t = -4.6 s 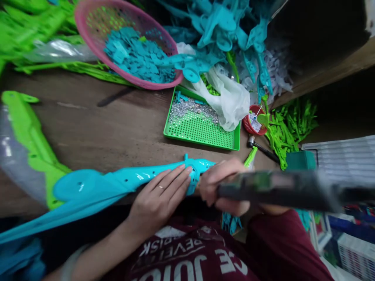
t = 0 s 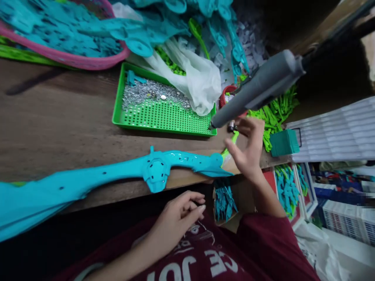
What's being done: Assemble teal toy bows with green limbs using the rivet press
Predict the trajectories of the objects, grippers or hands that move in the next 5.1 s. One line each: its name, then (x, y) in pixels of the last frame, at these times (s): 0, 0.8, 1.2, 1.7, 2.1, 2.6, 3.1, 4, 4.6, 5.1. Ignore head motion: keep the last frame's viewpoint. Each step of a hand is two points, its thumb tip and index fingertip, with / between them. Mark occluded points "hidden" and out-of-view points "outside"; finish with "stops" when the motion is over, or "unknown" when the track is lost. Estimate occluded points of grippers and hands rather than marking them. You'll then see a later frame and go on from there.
teal toy bow with green limbs: (156, 170) (143, 178) (136, 187) (133, 189) (132, 189) (142, 185) (138, 183) (123, 181) (120, 187) (124, 178)
gray electric screwdriver: (258, 88) (258, 88) (258, 88) (258, 88) (258, 88) (258, 88) (258, 88) (258, 88) (258, 88) (261, 106)
left hand: (202, 204)/(204, 199) (209, 184)/(201, 177) (203, 195)/(200, 192) (200, 200)/(195, 194) (191, 207)/(184, 203) (199, 200)/(194, 196) (197, 200)/(190, 196) (207, 198)/(193, 200) (204, 202)/(200, 199) (211, 188)/(212, 191)

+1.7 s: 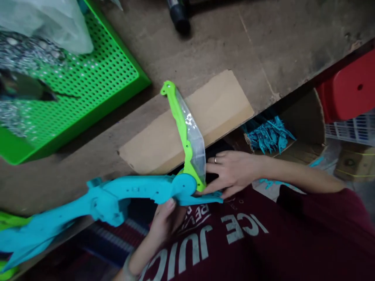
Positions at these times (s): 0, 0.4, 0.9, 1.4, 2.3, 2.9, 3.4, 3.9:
teal toy bow with green limbs: (107, 203) (112, 199) (107, 200) (103, 199) (85, 206) (101, 201) (107, 189) (107, 185)
left hand: (174, 196)/(190, 172) (180, 195)/(191, 176) (176, 194)/(190, 173) (177, 193)/(186, 174) (171, 203)/(177, 189) (185, 194)/(194, 177) (173, 187)/(203, 167) (184, 170)/(214, 157)
right hand: (216, 199)/(195, 193) (216, 181)/(200, 186) (214, 188)/(205, 180) (210, 187)/(212, 172) (201, 179)/(194, 163) (178, 189)/(187, 177) unknown

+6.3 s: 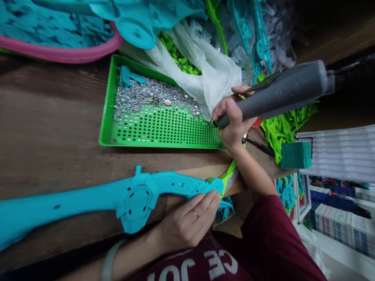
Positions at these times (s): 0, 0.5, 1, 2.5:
gray electric screwdriver: (275, 94) (291, 208) (306, 114) hidden
left hand: (209, 220)/(220, 204) (209, 220)/(218, 213) (209, 222)/(220, 204) (211, 220)/(221, 205)
right hand: (231, 96)/(239, 89) (208, 215)/(212, 185) (252, 122)/(246, 105) unknown

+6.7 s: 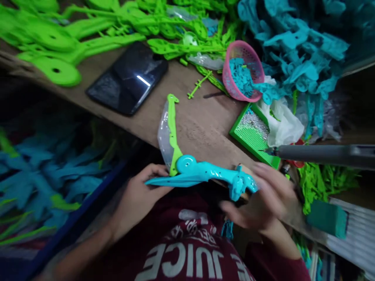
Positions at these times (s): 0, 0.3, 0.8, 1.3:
teal toy bow with green limbs: (236, 181) (229, 177) (229, 177) (232, 183)
left hand: (173, 182)/(162, 182) (170, 185)/(166, 186) (175, 180)/(180, 172) (179, 185)/(182, 174)

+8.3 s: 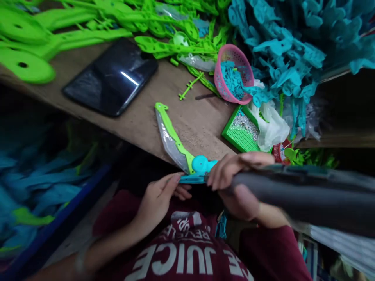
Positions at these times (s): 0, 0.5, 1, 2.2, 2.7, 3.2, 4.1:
teal toy bow with green limbs: (214, 169) (239, 178) (247, 179) (241, 174) (237, 179) (233, 177) (237, 181)
gray electric screwdriver: (305, 197) (254, 214) (317, 147) (299, 138) stops
small black-handled hammer: hidden hidden (290, 175) (286, 186) (298, 215) (268, 220) (203, 111)
left hand: (183, 173)/(187, 179) (182, 175)/(182, 189) (223, 187)/(230, 169) (251, 193)/(260, 191) (253, 203)/(265, 199) (255, 203)/(259, 197) (233, 190)/(239, 177)
right hand: (240, 190)/(258, 159) (177, 214)/(180, 193) (316, 148)/(312, 145) (294, 197)/(290, 187) (295, 221)/(298, 208) (278, 240)/(277, 222) (204, 122)/(194, 102)

